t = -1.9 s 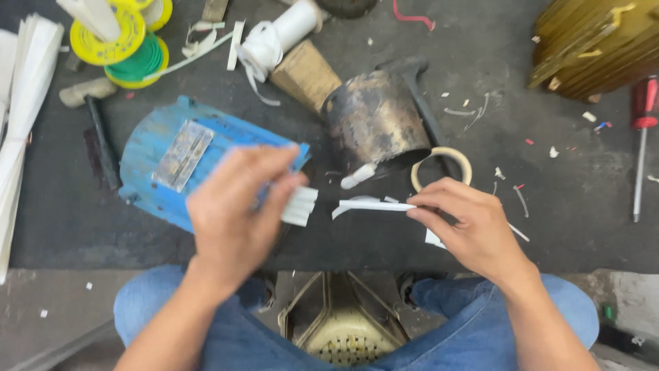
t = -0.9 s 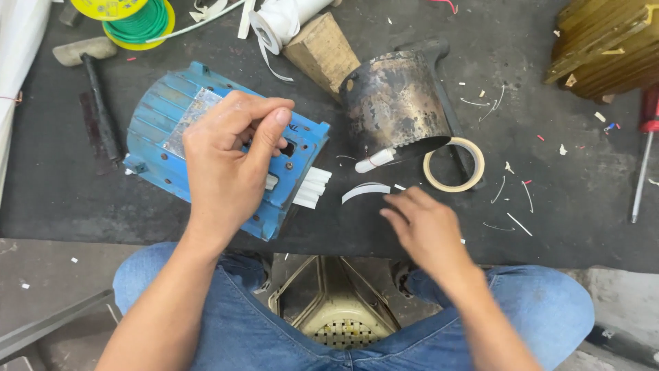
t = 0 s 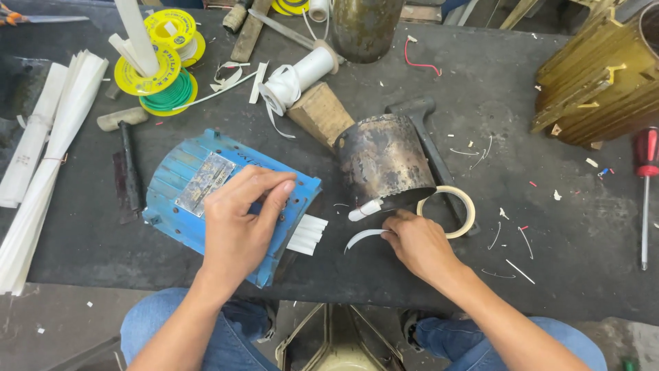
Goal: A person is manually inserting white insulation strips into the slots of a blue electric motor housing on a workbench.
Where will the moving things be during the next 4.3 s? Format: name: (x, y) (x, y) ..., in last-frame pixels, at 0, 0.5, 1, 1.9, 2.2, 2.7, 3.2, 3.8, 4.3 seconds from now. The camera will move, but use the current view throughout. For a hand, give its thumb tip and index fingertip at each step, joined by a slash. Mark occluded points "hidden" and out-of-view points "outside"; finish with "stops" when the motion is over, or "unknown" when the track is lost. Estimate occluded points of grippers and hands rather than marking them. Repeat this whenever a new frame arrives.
white insulation strip: (367, 234) (384, 246) (380, 253) (384, 253) (383, 254) (386, 257) (378, 254) stops
left hand: (290, 179)/(299, 175) (293, 213)/(297, 198) (384, 265)/(384, 251) (374, 255)/(381, 238) (367, 246)/(370, 249) (372, 257)/(379, 252) (370, 261)/(380, 257) (370, 252)/(370, 260) (375, 254)/(372, 260)
right hand: (388, 237)/(388, 233) (402, 233)/(396, 230) (384, 253)/(387, 252) (380, 261)/(370, 253) (384, 255)/(378, 252) (382, 257)/(376, 262) (379, 259)/(377, 262) (381, 262)/(372, 257) (377, 259)/(372, 254)

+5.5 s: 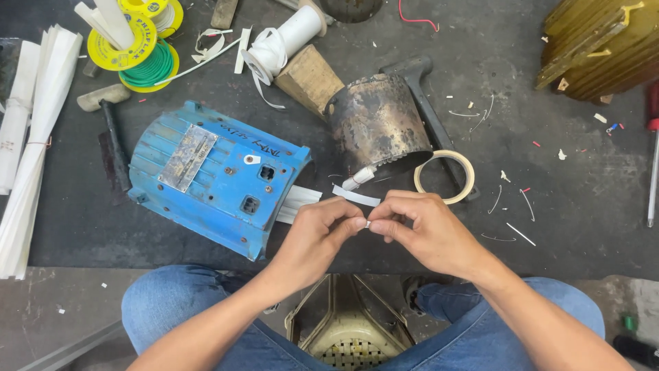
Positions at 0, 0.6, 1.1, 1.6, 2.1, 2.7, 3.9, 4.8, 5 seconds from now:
right hand: (372, 225)/(366, 227) (375, 223)/(364, 222) (370, 229)/(367, 224) (370, 224)/(368, 222) (370, 222)/(368, 221) (365, 223)/(367, 225) (372, 222)/(369, 213) (374, 224)/(368, 220) (386, 222)/(378, 214)

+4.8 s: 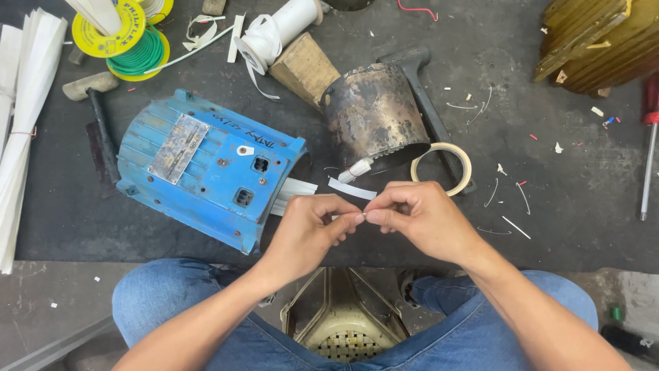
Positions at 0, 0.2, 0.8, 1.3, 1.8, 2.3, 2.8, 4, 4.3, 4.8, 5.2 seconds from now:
white insulation strip: (364, 214) (364, 212) (367, 217) (369, 218) (364, 215) (366, 216) (363, 212) (353, 209) (360, 214) (354, 201) (366, 213)
left hand: (360, 218)/(365, 217) (359, 217)/(363, 213) (361, 220)/(368, 221) (365, 221)/(372, 216) (361, 217)/(368, 218) (363, 221)/(372, 219) (359, 214)/(370, 216) (357, 213)/(364, 205) (359, 219)/(368, 215) (357, 206)/(361, 198) (369, 211)/(379, 210)
right hand: (370, 217)/(364, 213) (382, 215)/(375, 207) (373, 217)/(366, 214) (378, 219)/(370, 210) (372, 216)/(365, 216) (374, 214)/(364, 214) (372, 212)/(367, 205) (374, 202)/(368, 199) (370, 210)/(365, 211) (374, 214)/(369, 192) (375, 201)/(369, 193)

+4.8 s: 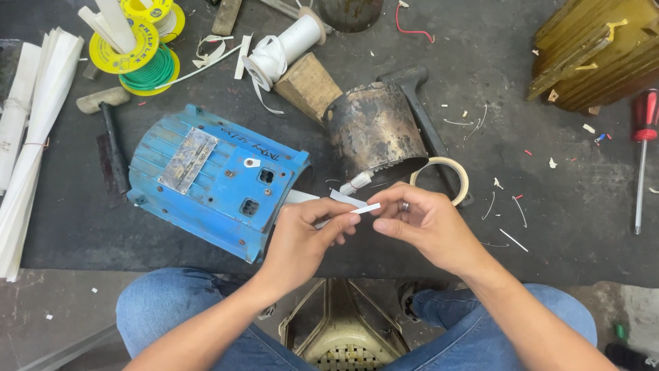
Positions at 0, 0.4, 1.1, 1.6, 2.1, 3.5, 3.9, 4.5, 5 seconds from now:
white insulation strip: (355, 212) (367, 224) (367, 217) (365, 219) (363, 219) (367, 231) (368, 231) (366, 220) (365, 221)
left hand: (358, 217)/(362, 210) (370, 223)/(380, 221) (365, 229)/(375, 213) (360, 228)/(366, 210) (360, 228)/(363, 209) (364, 234)/(360, 236) (363, 234)/(362, 231) (360, 229)/(364, 212) (361, 231)/(360, 213)
right hand: (375, 225)/(370, 204) (375, 213)/(370, 205) (375, 226)/(366, 215) (372, 229)/(368, 213) (370, 226)/(368, 210) (374, 235)/(369, 225) (374, 230)/(375, 226) (370, 224)/(373, 215) (371, 224)/(375, 215)

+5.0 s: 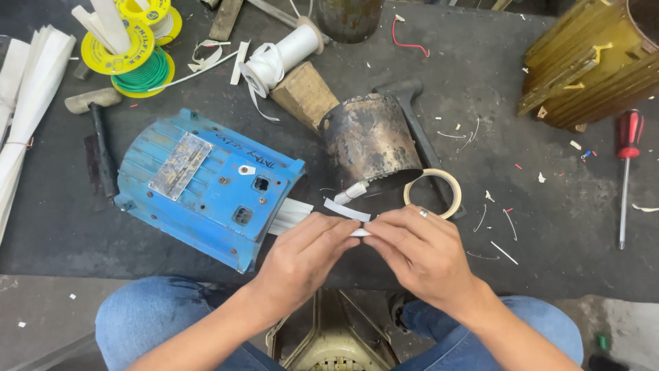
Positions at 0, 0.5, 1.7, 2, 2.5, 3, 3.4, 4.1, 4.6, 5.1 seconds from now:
right hand: (366, 235)/(370, 227) (366, 236)/(368, 227) (369, 236)/(371, 232) (369, 244)/(370, 225) (368, 238)/(368, 229) (375, 238)/(374, 223) (370, 238)/(368, 231) (378, 229)/(372, 222) (371, 232)/(367, 231) (368, 241)/(372, 230)

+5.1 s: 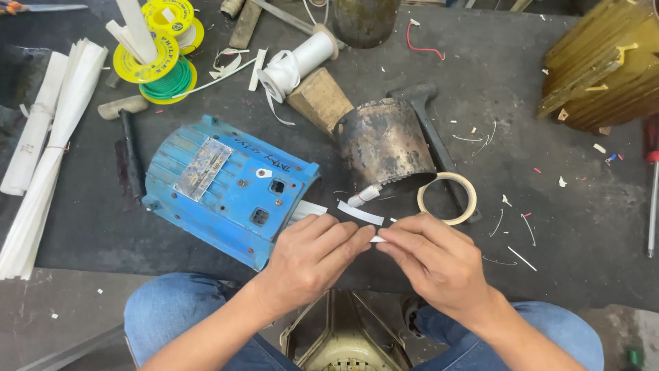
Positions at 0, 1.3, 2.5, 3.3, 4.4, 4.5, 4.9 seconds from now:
white insulation strip: (377, 239) (373, 237) (290, 217) hidden hidden hidden hidden
white insulation strip: (360, 214) (360, 214) (360, 214) (378, 236) (373, 226) (372, 226) (371, 240)
left hand: (369, 241)/(368, 228) (361, 233)/(361, 230) (180, 151)/(199, 143) (377, 252)/(380, 250) (362, 233)/(372, 224) (360, 233)/(371, 228) (362, 246)/(366, 233)
right hand: (380, 244)/(384, 233) (378, 240)/(381, 230) (388, 234)/(391, 218) (386, 220)/(384, 214) (375, 230)/(373, 215) (377, 234)/(372, 215) (379, 247)/(370, 233)

